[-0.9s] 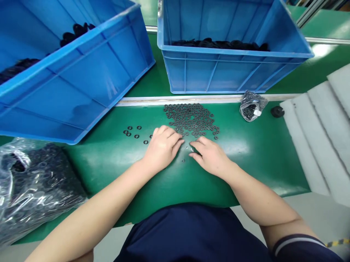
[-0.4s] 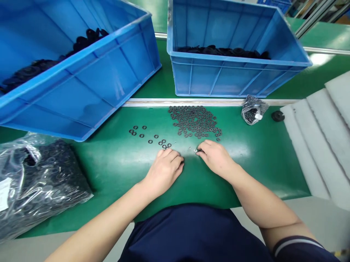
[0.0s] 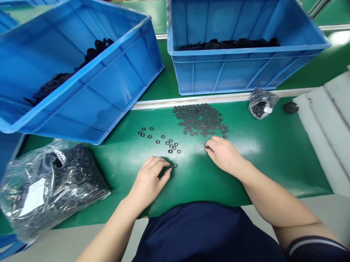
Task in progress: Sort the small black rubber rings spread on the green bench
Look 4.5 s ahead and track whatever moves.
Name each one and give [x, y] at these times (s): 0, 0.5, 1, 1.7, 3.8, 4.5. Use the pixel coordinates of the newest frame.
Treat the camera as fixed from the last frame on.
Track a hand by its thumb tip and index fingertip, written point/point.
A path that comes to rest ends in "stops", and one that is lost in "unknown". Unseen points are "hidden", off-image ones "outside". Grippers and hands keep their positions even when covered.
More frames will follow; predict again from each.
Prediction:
small black rubber ring: [175, 165] [174, 164] [174, 169] hidden [166, 151] [185, 155]
small dark washer: [206, 148] [201, 147] [179, 152] hidden hidden hidden
left hand: [169, 169]/[170, 167] [174, 167]/[176, 166] [175, 172]/[178, 169] [178, 176]/[177, 176] [168, 151]/[167, 151] [184, 157]/[186, 152]
right hand: [207, 149]/[207, 149] [201, 149]/[200, 149] [180, 153]/[181, 155] [175, 163]/[177, 163] [215, 141]/[213, 144] [196, 148]/[195, 149]

